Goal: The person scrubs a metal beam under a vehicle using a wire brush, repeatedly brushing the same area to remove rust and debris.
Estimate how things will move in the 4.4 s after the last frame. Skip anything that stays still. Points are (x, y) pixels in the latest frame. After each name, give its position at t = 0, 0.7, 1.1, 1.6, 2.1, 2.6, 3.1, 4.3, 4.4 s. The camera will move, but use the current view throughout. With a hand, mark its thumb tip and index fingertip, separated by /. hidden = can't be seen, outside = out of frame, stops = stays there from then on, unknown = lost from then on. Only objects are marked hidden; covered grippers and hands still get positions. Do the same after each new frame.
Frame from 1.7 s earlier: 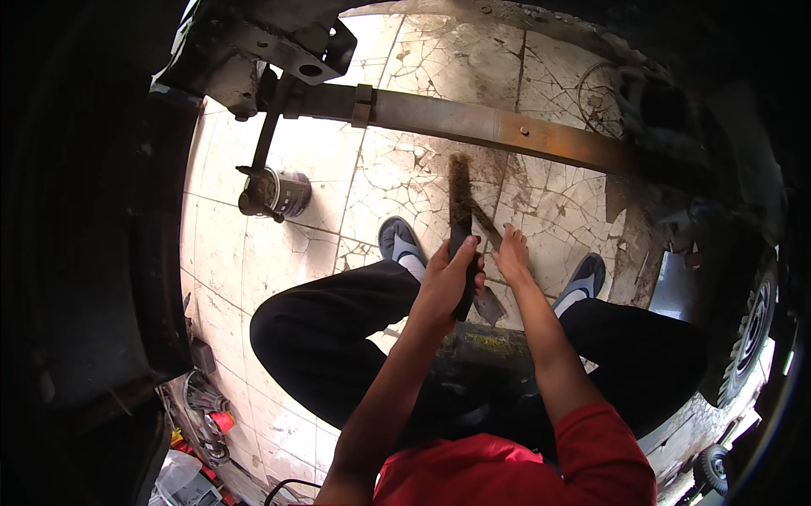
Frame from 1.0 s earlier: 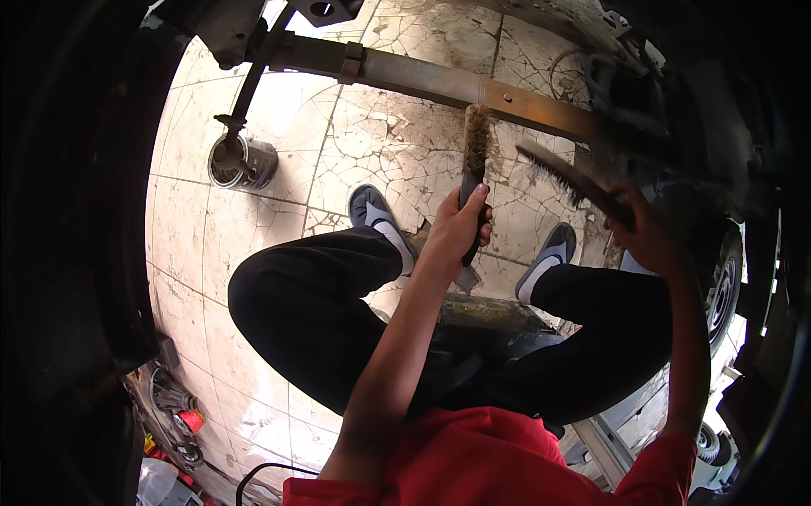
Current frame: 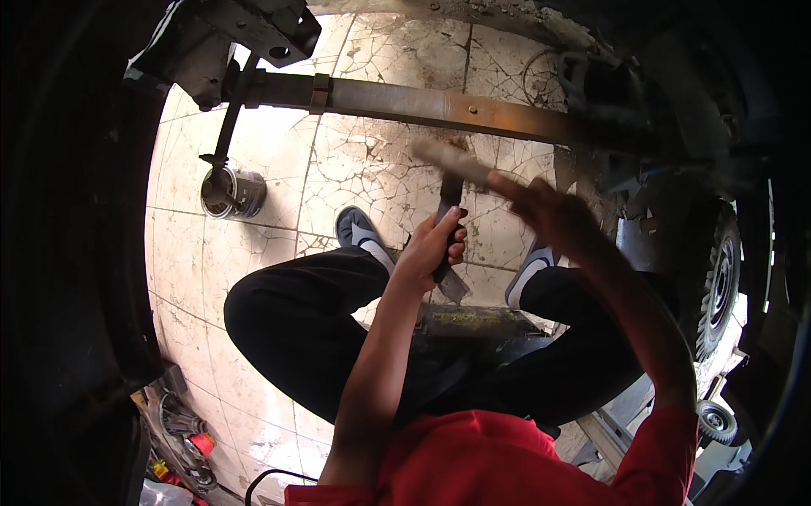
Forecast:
black-handled wire brush: (450, 206) (452, 201) (455, 197) (466, 209) (465, 187) (486, 192) (481, 191) (492, 210) (504, 213)
wooden wire brush: (471, 170) (489, 158) (512, 158) (542, 111) (474, 121) (481, 125) (451, 147) (538, 114) (574, 92)
left hand: (456, 205)/(466, 216) (462, 211)/(470, 220) (462, 210)/(468, 218) (472, 214)/(478, 223) (476, 192)/(480, 204) (500, 204)/(497, 217) (489, 198)/(492, 209) (504, 223)/(504, 234) (510, 229)/(509, 242)
right hand: (515, 215)/(495, 178) (519, 210)/(502, 173) (530, 204)/(512, 168) (560, 156)/(550, 122) (526, 164)/(510, 130) (543, 178)/(528, 139) (539, 203)/(522, 165) (569, 153)/(559, 118) (594, 139)/(592, 104)

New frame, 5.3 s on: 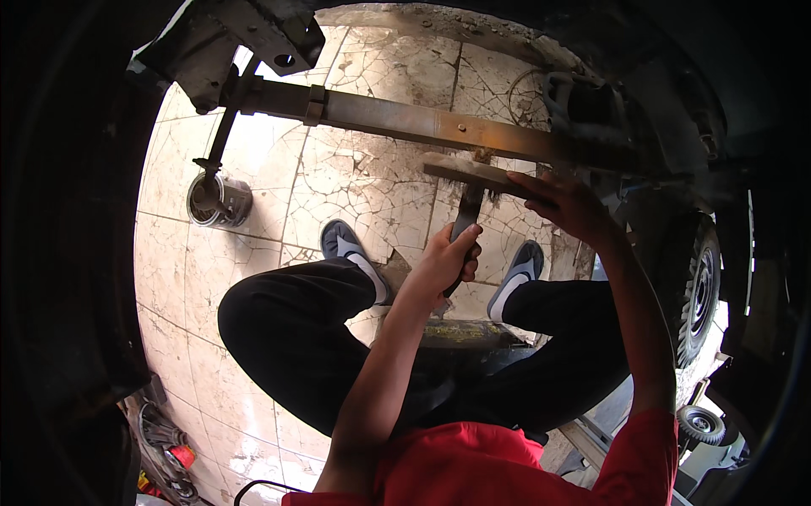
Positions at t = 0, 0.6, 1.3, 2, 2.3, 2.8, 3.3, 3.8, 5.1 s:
wooden wire brush: (488, 180) (486, 170) (497, 165) (548, 142) (499, 171) (491, 181) (524, 126) (551, 117) (492, 174)
left hand: (476, 225)/(478, 237) (473, 223)/(475, 236) (478, 225)/(478, 236) (489, 234)/(487, 246) (479, 227)/(481, 237) (480, 226)/(484, 235) (474, 227)/(477, 237) (488, 233)/(487, 246) (482, 233)/(481, 244)
right hand: (529, 209)/(511, 175) (539, 212)/(524, 171) (537, 200)/(524, 164) (573, 169)/(566, 142) (543, 210)/(527, 173) (535, 214)/(516, 178) (563, 179)/(557, 140) (576, 157)/(569, 129) (534, 205)/(519, 168)

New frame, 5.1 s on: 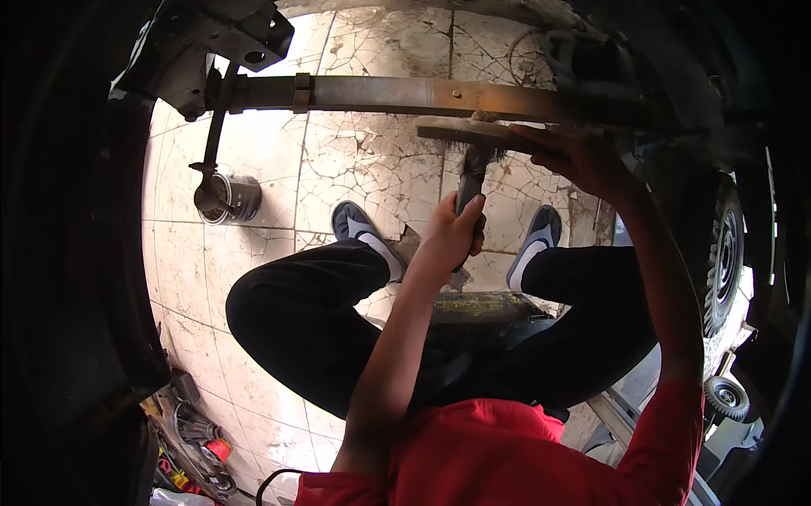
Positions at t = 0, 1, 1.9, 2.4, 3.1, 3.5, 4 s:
black-handled wire brush: (470, 185) (491, 183) (465, 149) (528, 147) (575, 117) (545, 142) (566, 110)
wooden wire brush: (488, 135) hidden (482, 159) stops
left hand: (482, 197)/(483, 209) (498, 211)/(495, 219) (465, 161)/(459, 155) (345, 107)/(344, 78) (310, 105)/(305, 68) stops
right hand: (535, 163)/(511, 125) (613, 103)/(614, 76) (490, 167)/(465, 170) (522, 170)/(522, 154) (568, 138)/(589, 112) (539, 177)/(557, 151) (562, 135)/(574, 109)

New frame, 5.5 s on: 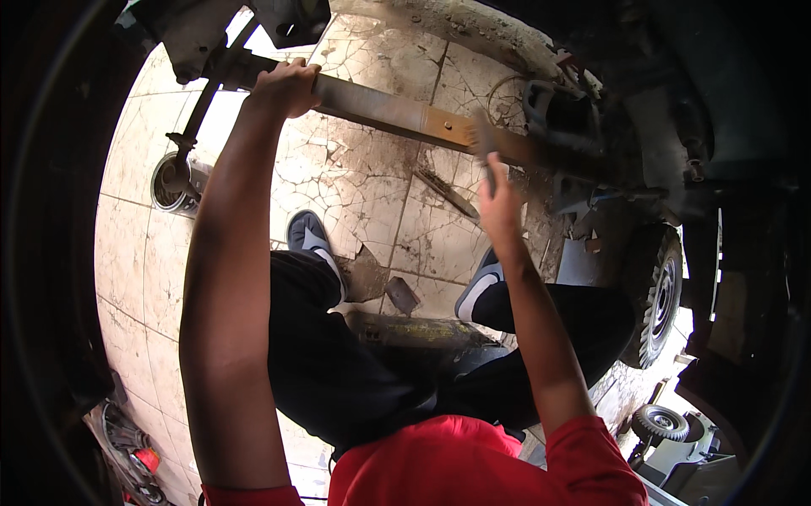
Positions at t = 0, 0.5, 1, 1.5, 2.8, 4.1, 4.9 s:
black-handled wire brush: (485, 151) (517, 142) (473, 141) (478, 142) (552, 152) (452, 126) (539, 155)
left hand: (313, 101)/(314, 70) (324, 101)/(321, 77) (318, 85)/(316, 69) (327, 108)/(312, 111) (319, 115)/(296, 132) (308, 120)/(287, 136) (317, 115)/(294, 130)
right hand: (484, 184)/(494, 156) (499, 164)/(514, 143) (482, 166)/(492, 139) (478, 172)/(489, 144) (538, 176)/(554, 157) (451, 158)/(464, 129) (519, 173)/(537, 151)

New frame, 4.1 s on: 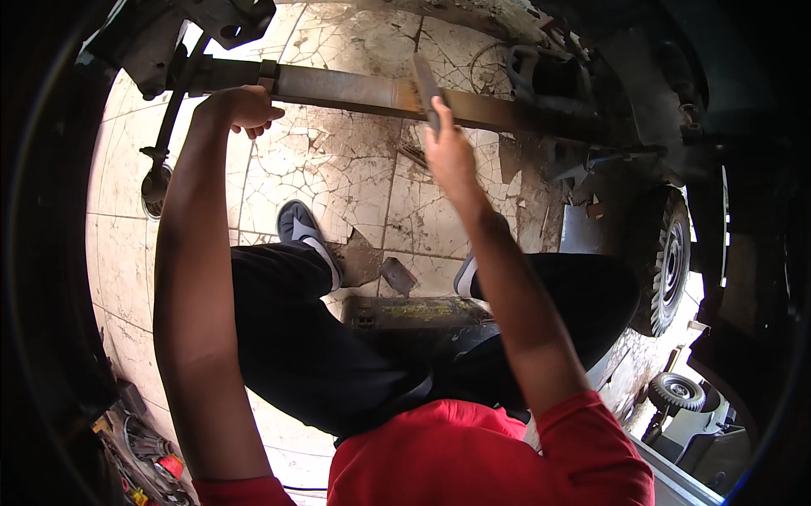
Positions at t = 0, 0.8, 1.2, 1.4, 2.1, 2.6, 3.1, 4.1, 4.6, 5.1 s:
black-handled wire brush: (427, 97) (524, 118) (328, 75) (378, 84) (317, 74) (461, 93) (532, 121) (520, 110) (498, 111) (543, 112)
left hand: (279, 111)/(261, 129) (287, 105)/(267, 123) (283, 100)/(266, 119) (272, 116)/(256, 136) (270, 122)/(254, 138) (282, 108)/(267, 125) (274, 112)/(260, 127) (270, 111)/(254, 130) (258, 113)/(255, 113) (274, 108)/(266, 115)
right hand: (430, 131)/(440, 100) (505, 140)/(521, 115) (326, 113)/(340, 77) (385, 127)/(393, 98) (326, 112)/(331, 76) (449, 125)/(464, 98) (529, 148)/(543, 125) (512, 145)/(524, 119) (494, 152)/(504, 118) (533, 149)/(547, 117)

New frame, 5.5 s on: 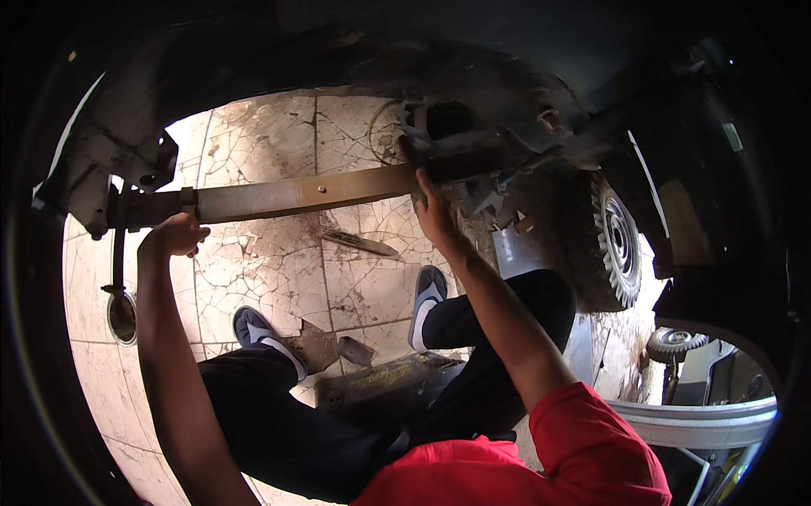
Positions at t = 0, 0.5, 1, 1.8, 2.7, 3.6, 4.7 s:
black-handled wire brush: (413, 167) (424, 163) (413, 168) (416, 168) (411, 172) (392, 178) (410, 173)
left hand: (206, 230)/(194, 245) (203, 231)/(191, 248) (201, 237)/(189, 252) (203, 233)/(190, 245) (202, 230)/(192, 239) (197, 215)/(189, 204) (185, 230)/(172, 199)
right hand: (419, 197)/(424, 165) (423, 197)/(428, 164) (418, 201)/(422, 166) (422, 197)/(423, 164) (419, 205)/(419, 170) (405, 214)/(399, 179) (414, 209)/(415, 176)

